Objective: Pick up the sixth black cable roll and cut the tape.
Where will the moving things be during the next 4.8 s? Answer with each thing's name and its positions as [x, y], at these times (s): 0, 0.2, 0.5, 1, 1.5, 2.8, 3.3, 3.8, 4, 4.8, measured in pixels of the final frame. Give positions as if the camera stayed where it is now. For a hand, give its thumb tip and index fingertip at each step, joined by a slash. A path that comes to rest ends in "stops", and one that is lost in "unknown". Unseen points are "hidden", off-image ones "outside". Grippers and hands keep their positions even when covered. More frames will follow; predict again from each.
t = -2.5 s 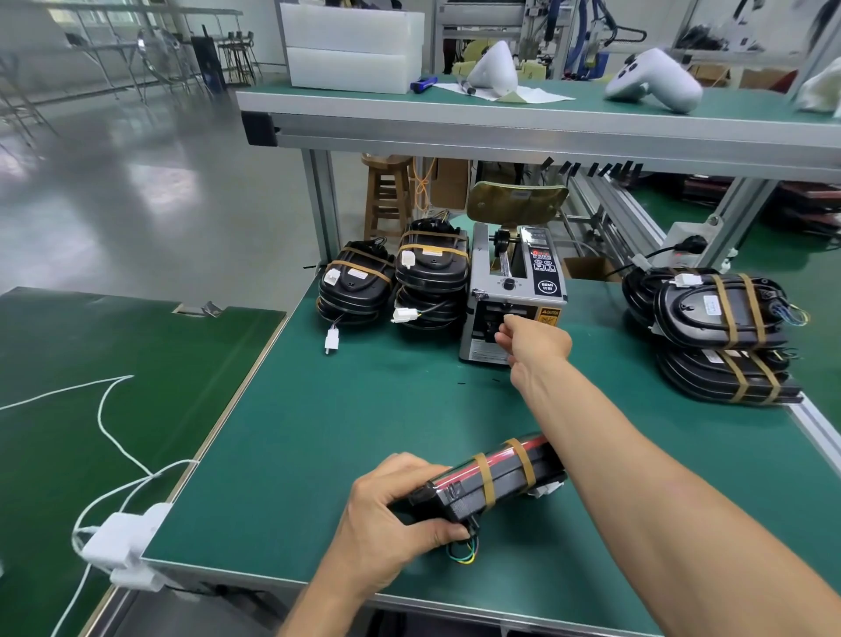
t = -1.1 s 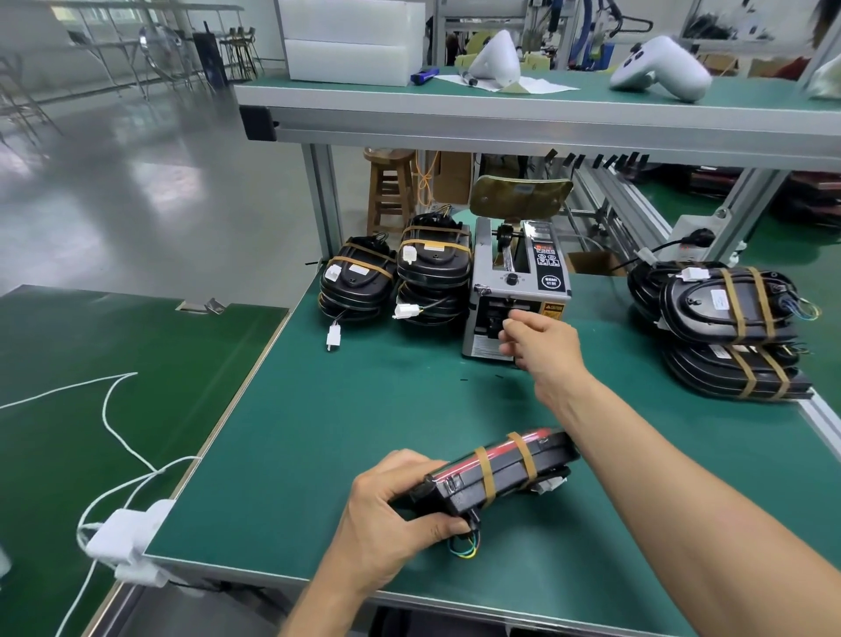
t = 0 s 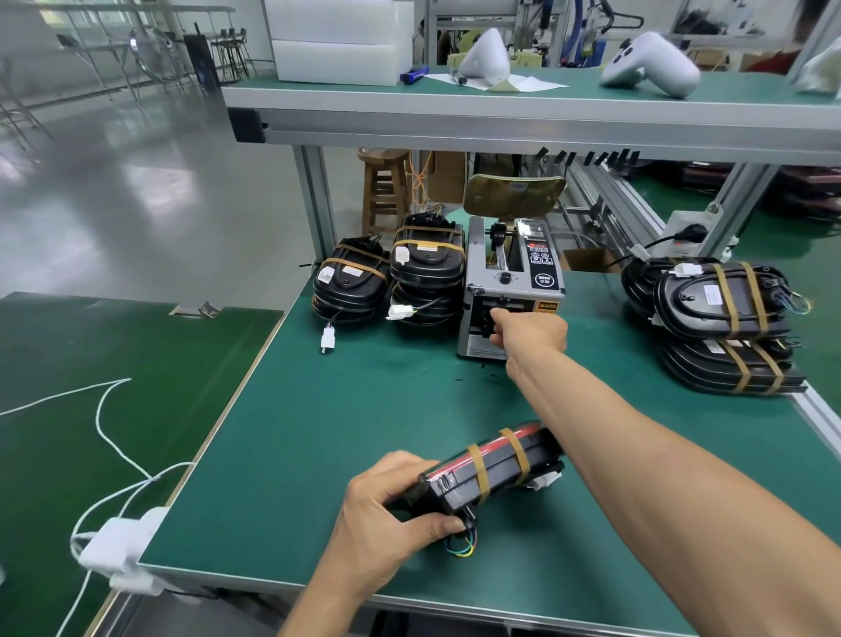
small black tape piece: hidden hidden hidden hidden hidden [525, 349] [560, 417] [540, 434] stops
right hand: [495, 312]/[503, 321] [499, 314]/[505, 320] [505, 315]/[508, 321] [501, 316]/[501, 315] [509, 328]/[514, 328] [527, 354]/[533, 358] [565, 418]/[572, 429] [543, 430]/[553, 450] [542, 429]/[549, 450] [540, 437]/[544, 451]

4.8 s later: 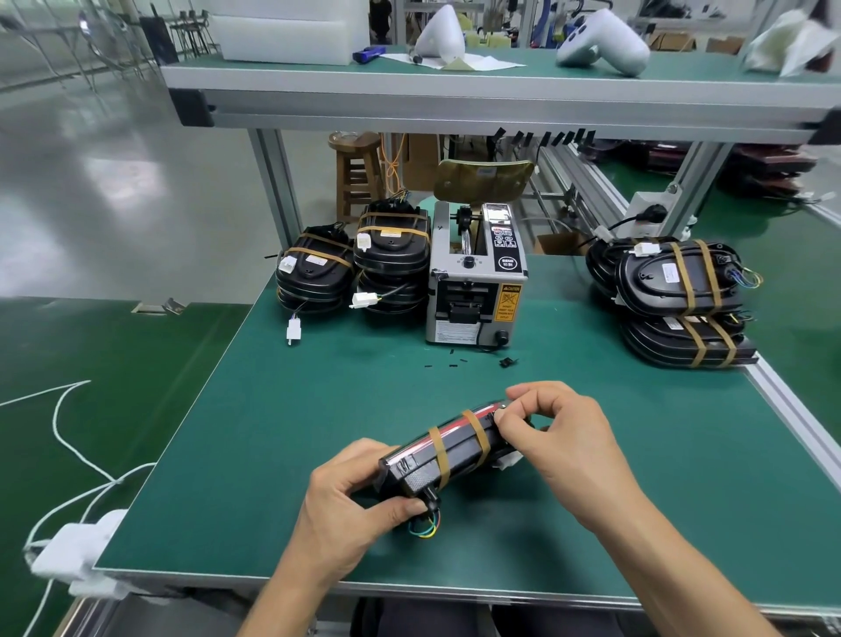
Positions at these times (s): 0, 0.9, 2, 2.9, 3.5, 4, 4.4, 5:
black oval unit with red stripe and tan bands: [451, 450] [451, 450] [451, 452] [451, 447] [452, 450] [446, 442] [451, 430] [416, 434]
left hand: [422, 494]/[413, 463] [425, 496]/[413, 464] [424, 496]/[412, 464] [416, 486]/[405, 453] [419, 490]/[406, 459] [412, 489]/[399, 441] [423, 500]/[392, 417] [411, 483]/[394, 440]
right hand: [502, 418]/[505, 430] [507, 406]/[512, 410] [506, 402]/[509, 404] [526, 393]/[527, 383] [499, 412]/[485, 391] [487, 406]/[499, 387] [443, 421]/[495, 354] [505, 307]/[491, 315]

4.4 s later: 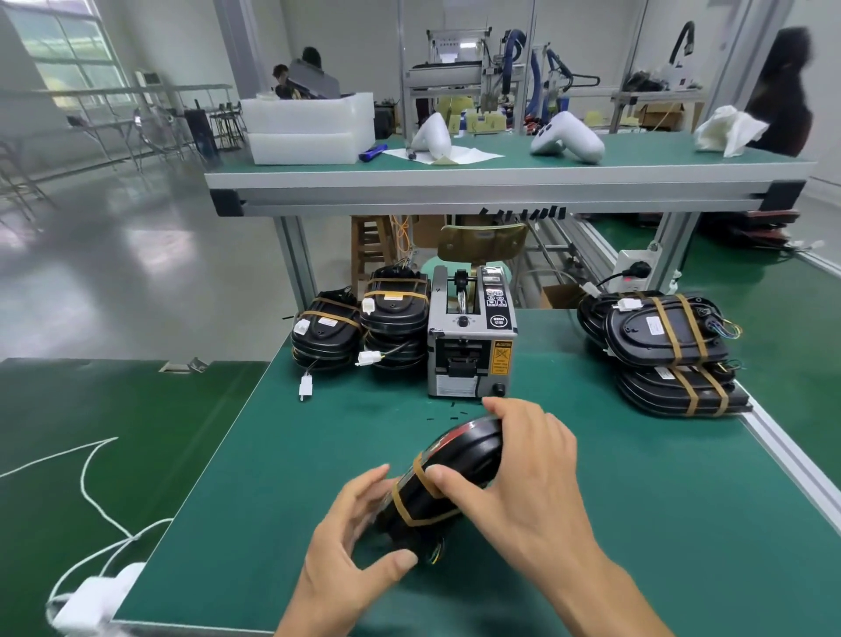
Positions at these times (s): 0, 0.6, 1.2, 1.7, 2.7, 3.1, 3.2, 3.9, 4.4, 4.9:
black oval unit with red stripe and tan bands: [444, 479] [414, 485] [421, 488] [421, 489] [422, 492] stops
small black tape piece: hidden hidden hidden hidden [479, 399] [458, 450] [456, 453] stops
left hand: [418, 549]/[392, 469] [408, 532]/[394, 491] [416, 545]/[399, 490] [414, 543]/[397, 486] [413, 539]/[399, 493] stops
right hand: [433, 470]/[482, 407] [493, 363]/[480, 371] [471, 365]/[470, 372] [470, 358]/[458, 362] [481, 401]/[482, 406] [460, 451]/[461, 463] [459, 452]/[460, 465] [461, 457]/[463, 468] [456, 461]/[458, 465] [456, 462]/[457, 464]

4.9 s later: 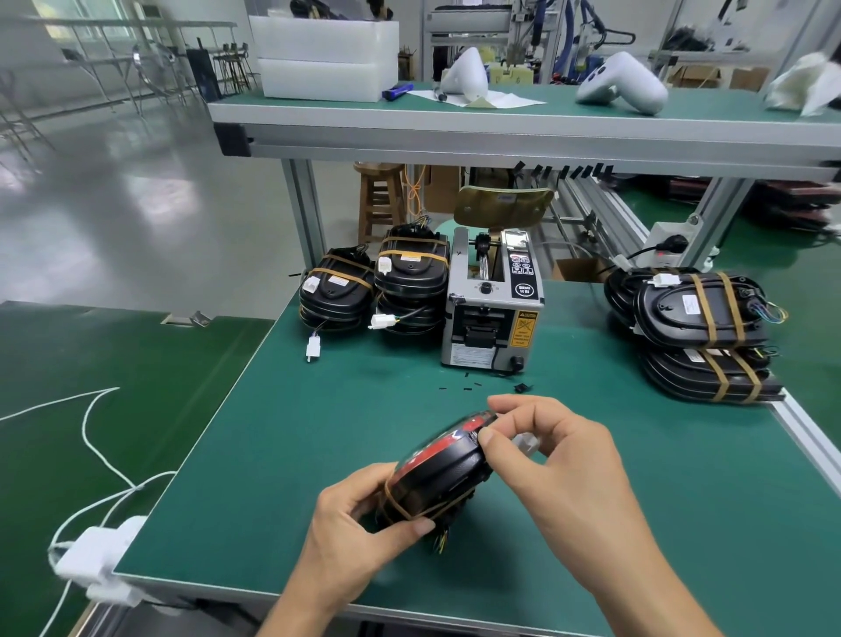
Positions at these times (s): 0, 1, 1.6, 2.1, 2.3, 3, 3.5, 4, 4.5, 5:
left hand: [427, 518]/[411, 465] [430, 517]/[412, 463] [429, 518]/[414, 463] [432, 521]/[417, 469] [433, 522]/[418, 467] [433, 522]/[420, 465] [435, 520]/[420, 462] [435, 532]/[422, 472] [441, 529]/[424, 466] [429, 506]/[412, 440]
right hand: [482, 439]/[484, 441] [473, 429]/[487, 418] [472, 440]/[482, 408] [513, 360]/[505, 365] [506, 351]/[498, 341] [492, 327]/[481, 335] [488, 331]/[483, 336] [505, 399]/[503, 386] [481, 407]/[468, 385] [453, 414]/[460, 364]

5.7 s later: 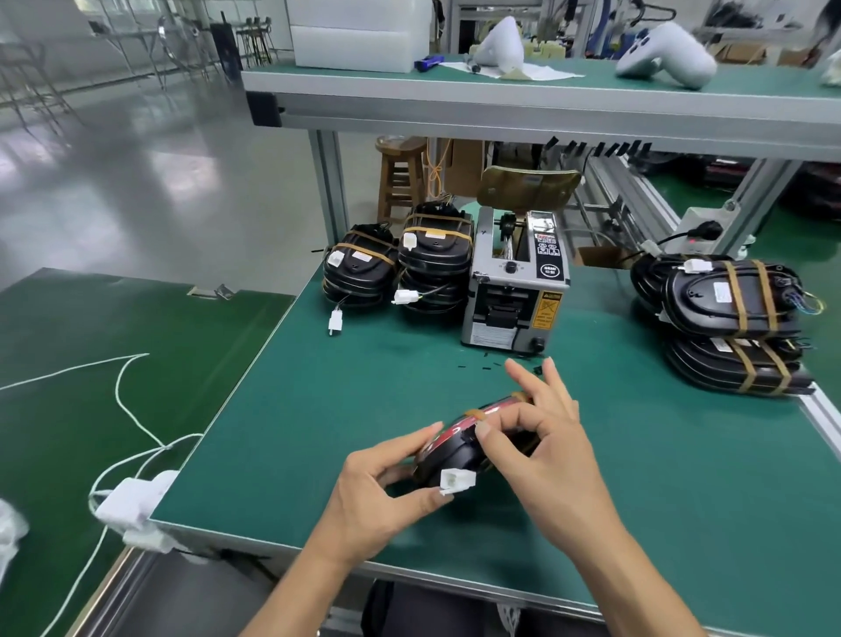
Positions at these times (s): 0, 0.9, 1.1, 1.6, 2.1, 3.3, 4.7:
right hand: [476, 429]/[475, 436] [478, 432]/[488, 447] [476, 431]/[486, 446] [477, 435]/[486, 448] [477, 432]/[484, 449] [477, 421]/[487, 422] [490, 405]/[493, 385]

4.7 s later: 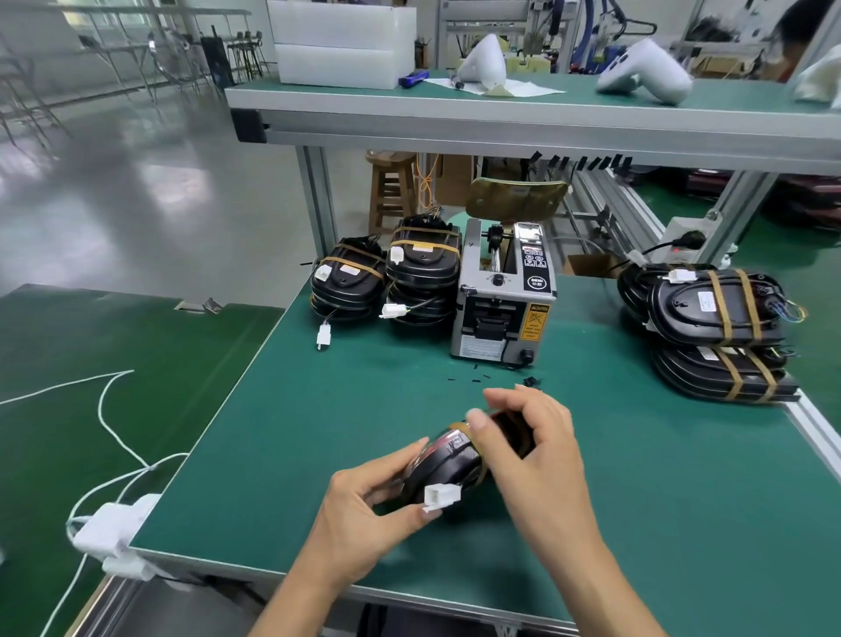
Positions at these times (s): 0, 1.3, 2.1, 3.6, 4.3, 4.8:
right hand: [477, 422]/[480, 401] [505, 331]/[497, 327] [497, 320]/[504, 324] [532, 395]/[535, 404] stops

